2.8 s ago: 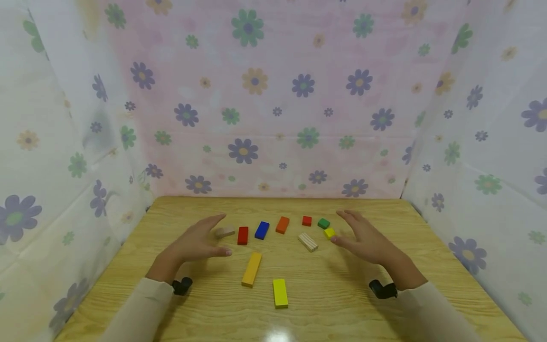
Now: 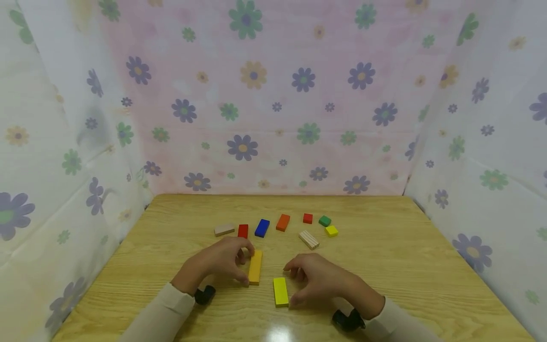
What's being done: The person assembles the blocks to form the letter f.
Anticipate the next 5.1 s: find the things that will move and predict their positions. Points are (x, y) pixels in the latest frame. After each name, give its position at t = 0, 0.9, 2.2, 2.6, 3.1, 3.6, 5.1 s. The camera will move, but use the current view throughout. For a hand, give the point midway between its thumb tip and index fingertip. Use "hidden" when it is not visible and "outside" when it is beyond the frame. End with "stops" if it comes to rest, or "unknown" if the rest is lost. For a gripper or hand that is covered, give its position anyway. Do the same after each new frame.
long light-orange block: (256, 267) (262, 265) (272, 266) (274, 268) (274, 270) stops
long yellow block: (280, 292) (277, 295) (274, 301) stops
left hand: (256, 271) (262, 271) (272, 274) (273, 277) stops
right hand: (291, 288) (286, 297) (283, 306) (283, 310) (285, 313) stops

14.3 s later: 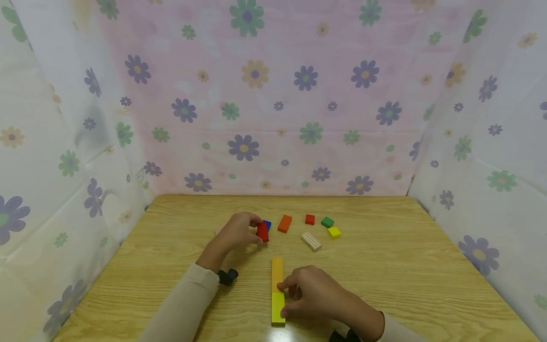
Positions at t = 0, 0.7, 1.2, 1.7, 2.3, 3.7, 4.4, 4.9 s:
red rectangular block: (262, 232) (272, 239) (274, 244) (275, 247) stops
left hand: (268, 233) (277, 241) (279, 247) (280, 249) (277, 240) (279, 247) stops

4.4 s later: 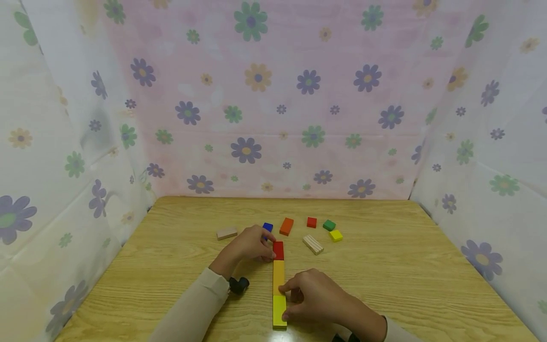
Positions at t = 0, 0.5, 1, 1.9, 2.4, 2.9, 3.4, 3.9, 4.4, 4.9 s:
right hand: (285, 306) (285, 306) (285, 306) (286, 306) (285, 307) (285, 307) (285, 308) (284, 306) (290, 284) (306, 243)

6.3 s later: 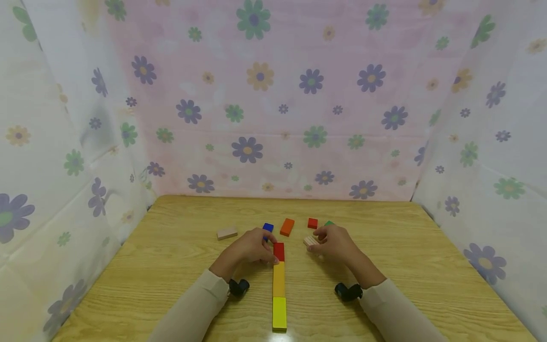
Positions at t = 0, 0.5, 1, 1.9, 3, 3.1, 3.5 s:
striped natural wood block: (312, 243) (312, 243) (313, 244) (311, 241) (302, 236) (301, 237) (297, 243)
right hand: (315, 242) (316, 245) (317, 246) (318, 241) (307, 239) (305, 239) (304, 243)

